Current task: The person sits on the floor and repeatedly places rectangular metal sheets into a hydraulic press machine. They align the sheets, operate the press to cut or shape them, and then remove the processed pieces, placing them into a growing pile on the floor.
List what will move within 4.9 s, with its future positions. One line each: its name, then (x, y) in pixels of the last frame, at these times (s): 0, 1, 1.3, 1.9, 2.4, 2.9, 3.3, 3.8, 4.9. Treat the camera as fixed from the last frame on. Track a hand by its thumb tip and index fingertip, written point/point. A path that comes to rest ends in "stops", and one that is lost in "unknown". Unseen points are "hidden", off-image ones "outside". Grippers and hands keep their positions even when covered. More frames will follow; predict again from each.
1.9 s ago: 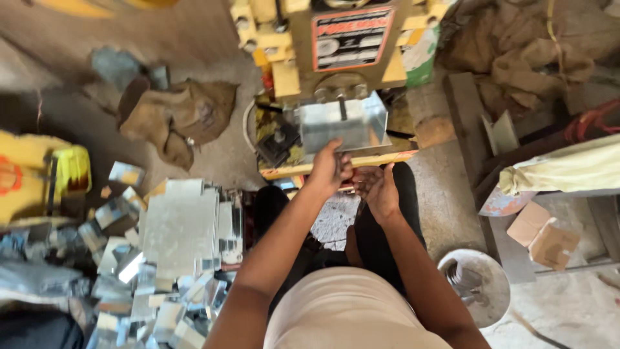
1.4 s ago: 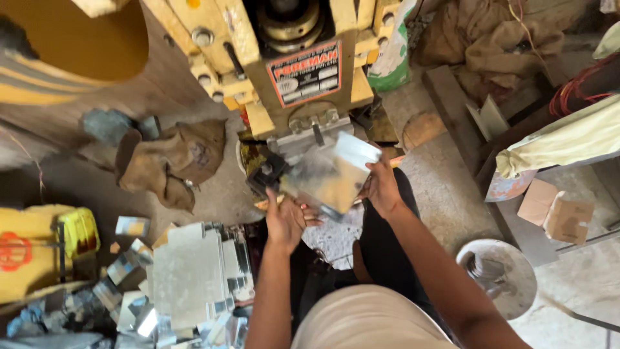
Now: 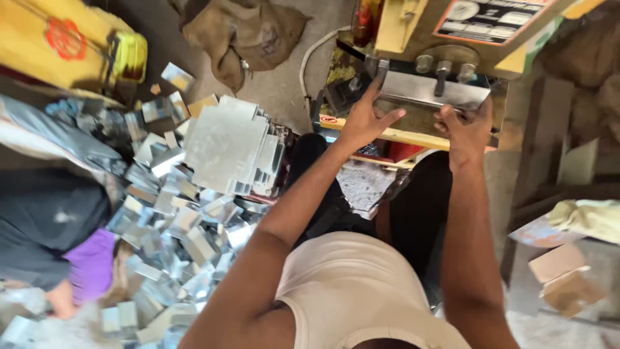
notched metal sheet: (225, 145) (225, 145) (211, 166) (293, 159) (407, 139) (409, 133) (410, 127) (417, 126) (406, 124)
left hand: (397, 115)/(376, 76) (259, 143)/(243, 136) (194, 166)/(168, 162) (256, 153)/(249, 157) (367, 142)/(366, 132) (365, 153)/(364, 149) (359, 141)/(366, 142) (349, 137)/(374, 137) (362, 141)/(364, 146)
right hand: (441, 112)/(468, 93) (315, 193)/(303, 189) (370, 181)/(359, 176) (386, 197)/(386, 169) (442, 174)/(445, 158) (451, 164)/(455, 151) (468, 153)/(457, 142) (480, 134)/(457, 125) (443, 163)/(433, 157)

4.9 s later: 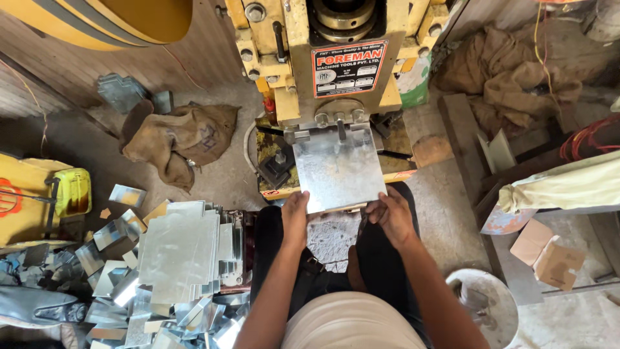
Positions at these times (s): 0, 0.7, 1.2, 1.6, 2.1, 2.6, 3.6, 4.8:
notched metal sheet: (339, 170) (341, 163) (343, 154) (358, 160) (334, 162) (339, 156) (339, 162) (339, 178)
left hand: (306, 193)/(311, 197) (296, 187)/(306, 187) (279, 194)/(304, 192) (303, 192)/(326, 189) (316, 190)/(306, 178) (326, 224)/(338, 224) (289, 181)/(308, 175) (322, 214)/(304, 196)
right hand: (382, 194)/(373, 191) (401, 177)/(376, 179) (408, 168)/(379, 169) (390, 168)/(383, 160) (349, 191)/(340, 200) (351, 181)/(344, 188) (374, 170)/(381, 153) (384, 172)/(373, 166)

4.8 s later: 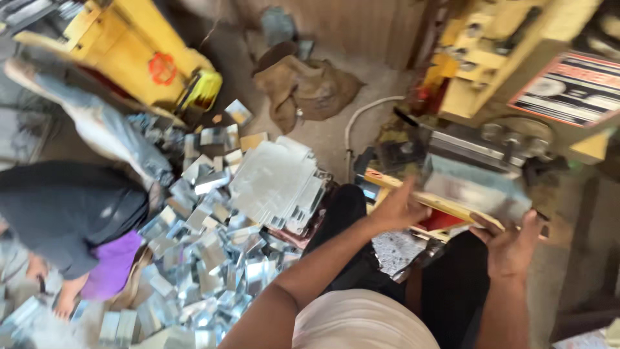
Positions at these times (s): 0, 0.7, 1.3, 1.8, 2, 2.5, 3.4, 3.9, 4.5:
notched metal sheet: (475, 191) (208, 212) hidden hidden hidden hidden hidden hidden hidden
notched metal sheet: (271, 182) (271, 182) (281, 158) (285, 152) (338, 169) (456, 210) (474, 186) (498, 162) (482, 186)
left hand: (428, 212)/(420, 185) (337, 168)/(339, 161) (280, 144)/(257, 132) (267, 131)/(259, 131) (319, 152)/(312, 151) (420, 182)/(420, 174) (424, 180)/(429, 181) (412, 167)/(421, 184) (448, 210)/(448, 191)
right hand: (526, 215)/(511, 202) (346, 226)/(336, 214) (417, 234)/(403, 226) (437, 232)/(424, 223) (419, 241)/(418, 225) (471, 250)/(478, 232) (516, 228)/(518, 214) (569, 222)/(534, 198) (439, 271)/(418, 258)

